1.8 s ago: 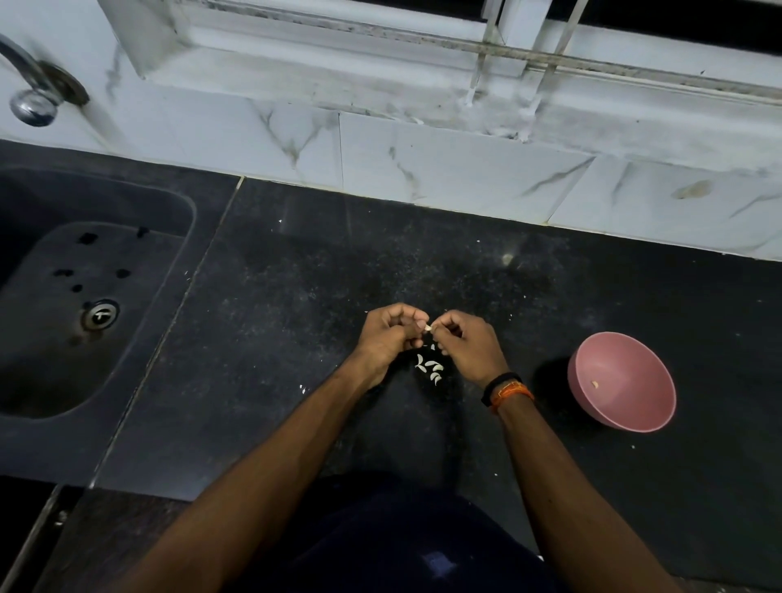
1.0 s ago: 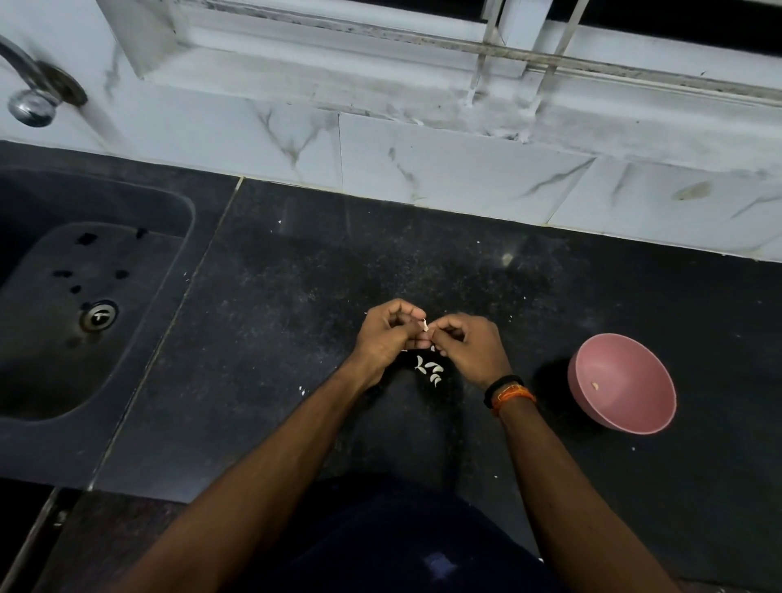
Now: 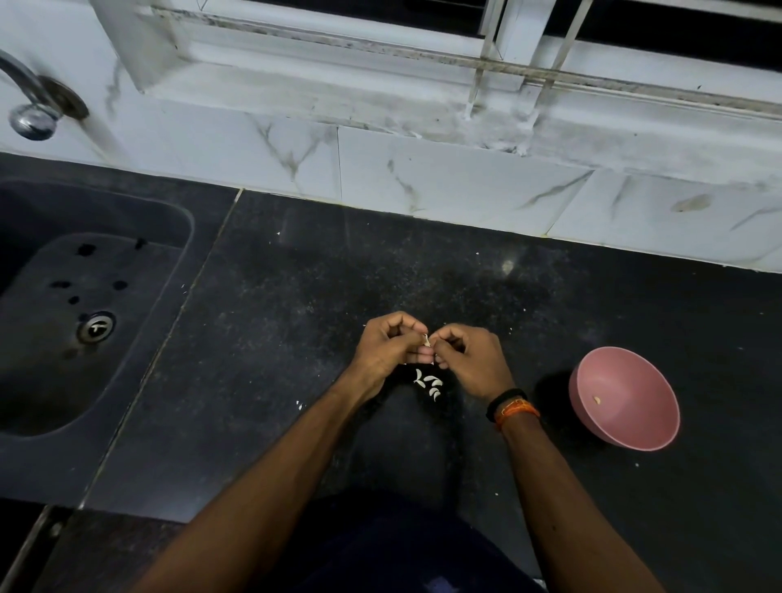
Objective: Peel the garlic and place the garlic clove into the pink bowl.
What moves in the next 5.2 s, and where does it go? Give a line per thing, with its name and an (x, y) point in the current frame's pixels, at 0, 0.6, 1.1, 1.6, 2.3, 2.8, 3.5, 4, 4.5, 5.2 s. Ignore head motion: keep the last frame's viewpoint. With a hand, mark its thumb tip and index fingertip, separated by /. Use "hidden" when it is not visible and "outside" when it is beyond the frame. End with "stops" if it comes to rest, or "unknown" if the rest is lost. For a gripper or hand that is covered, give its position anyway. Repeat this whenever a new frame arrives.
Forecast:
left hand: (421, 340)/(425, 335) (421, 342)/(425, 339) (420, 342)/(425, 339) (420, 341)/(425, 333) (425, 339)/(431, 333) (424, 342)/(428, 333) (426, 344)/(433, 332) (430, 349)/(435, 337) (427, 347)/(434, 332) (426, 338)/(436, 323)

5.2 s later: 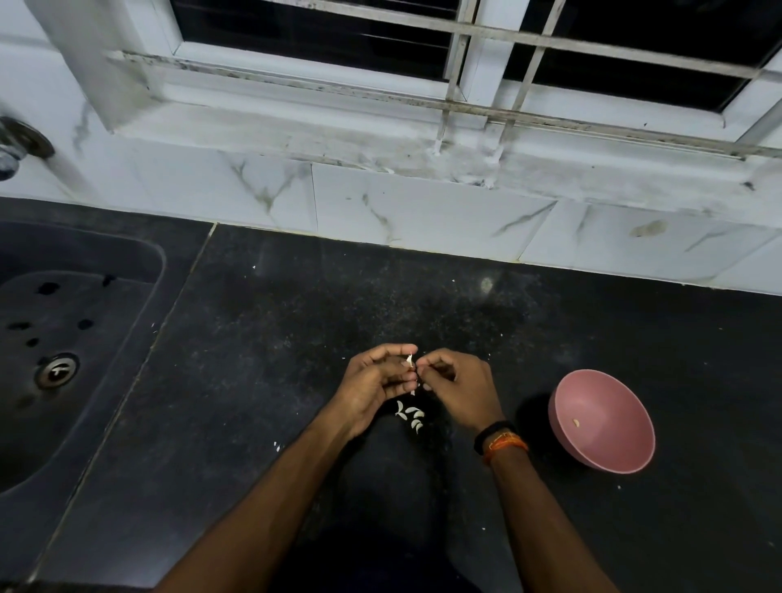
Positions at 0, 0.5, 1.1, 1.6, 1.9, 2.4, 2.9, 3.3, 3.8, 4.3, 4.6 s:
small white garlic clove: (411, 361) (418, 362) (423, 357) (430, 364) (428, 369) (423, 359) (417, 356) (418, 362) (419, 364) stops
left hand: (406, 370)/(415, 354) (410, 365)/(415, 361) (415, 356)/(418, 353) (420, 364)/(426, 365) (420, 367)/(423, 367) (416, 360)/(420, 355) (411, 357)/(416, 351) (411, 362)/(416, 355) stops

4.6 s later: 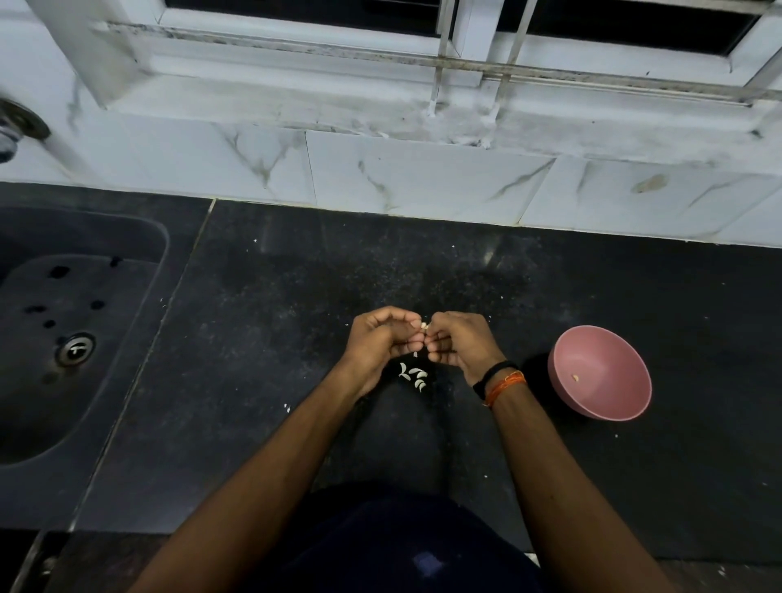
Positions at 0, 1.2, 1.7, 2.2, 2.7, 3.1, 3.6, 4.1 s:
small white garlic clove: (424, 326) (416, 324) (413, 324) (414, 322) (408, 325) (416, 325) (415, 320) (422, 322)
left hand: (415, 328)/(419, 320) (408, 333)/(414, 323) (409, 328)/(411, 320) (408, 323)/(411, 313) (406, 323)/(400, 312) (412, 328)/(405, 314) (406, 318)/(400, 310) (410, 319)/(410, 312)
right hand: (430, 332)/(425, 335) (424, 325)/(418, 328) (421, 325)/(413, 324) (420, 321)/(414, 318) (416, 329)/(412, 325) (422, 329)/(418, 321) stops

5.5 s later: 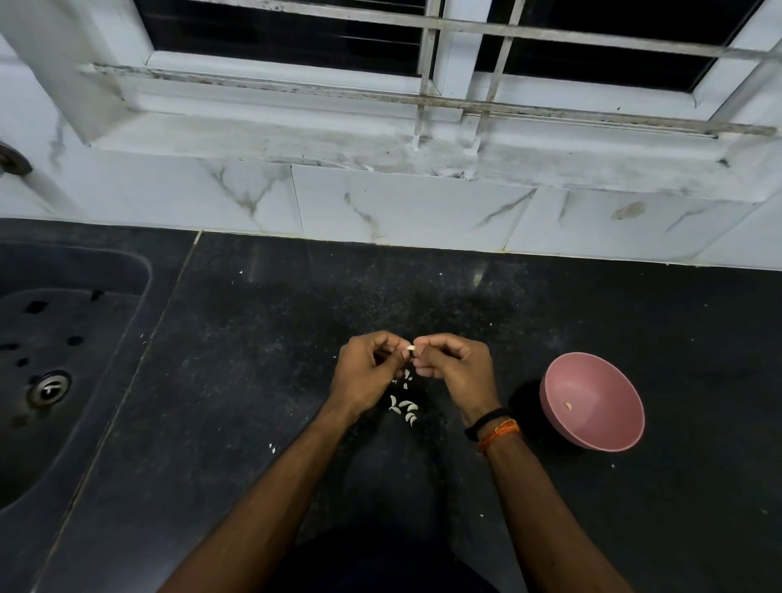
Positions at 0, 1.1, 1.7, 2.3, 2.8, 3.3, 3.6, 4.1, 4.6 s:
small white garlic clove: (411, 348) (412, 351) (411, 348) (410, 337) (412, 334) (413, 331) (413, 337) (413, 333) (413, 330)
left hand: (405, 350)/(411, 349) (402, 355)/(411, 352) (402, 354)/(410, 352) (398, 338)/(409, 335) (403, 332)/(412, 329) (402, 331)/(411, 328) (402, 338)/(412, 337) (406, 335)/(412, 337) (406, 328)/(411, 334)
right hand: (420, 350)/(417, 345) (415, 352)/(416, 344) (416, 352)/(418, 344) (413, 344)/(416, 334) (416, 341)/(416, 332) (420, 339)/(418, 328) (419, 341)/(419, 329) (416, 339)/(417, 325) (416, 338)/(419, 322)

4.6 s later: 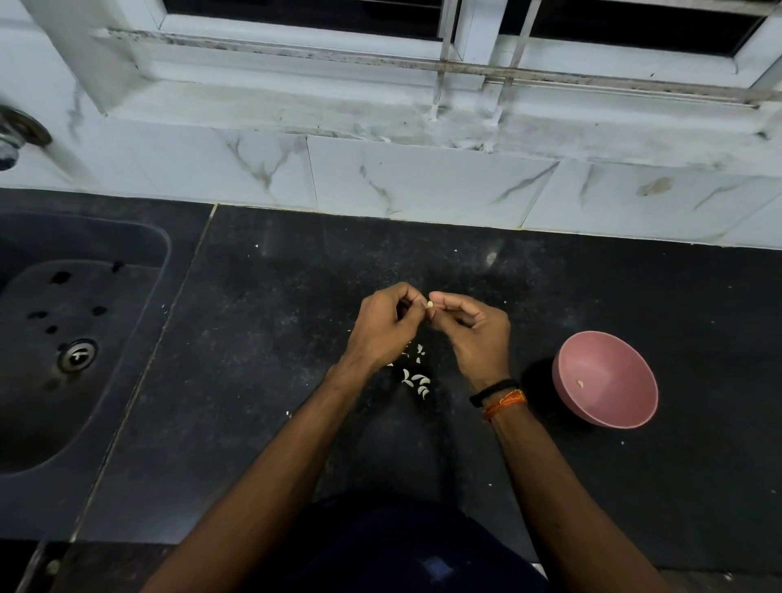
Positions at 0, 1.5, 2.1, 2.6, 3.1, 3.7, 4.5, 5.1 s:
small white garlic clove: (429, 304) (424, 308) (422, 316) (422, 324) (424, 325) (428, 324) (424, 323) (424, 317)
left hand: (422, 302)/(427, 309) (416, 311)/(419, 303) (413, 323)/(420, 316) (412, 334)/(421, 323) (415, 331)/(423, 329) (422, 325)/(427, 320) (418, 329)/(426, 323) (417, 322)/(420, 315)
right hand: (431, 312)/(434, 296) (430, 310)/(424, 313) (424, 319)/(422, 320) (429, 326)/(424, 326) (432, 329)/(426, 331) (434, 329)/(428, 331) (428, 325)/(426, 327) (431, 321)/(428, 319)

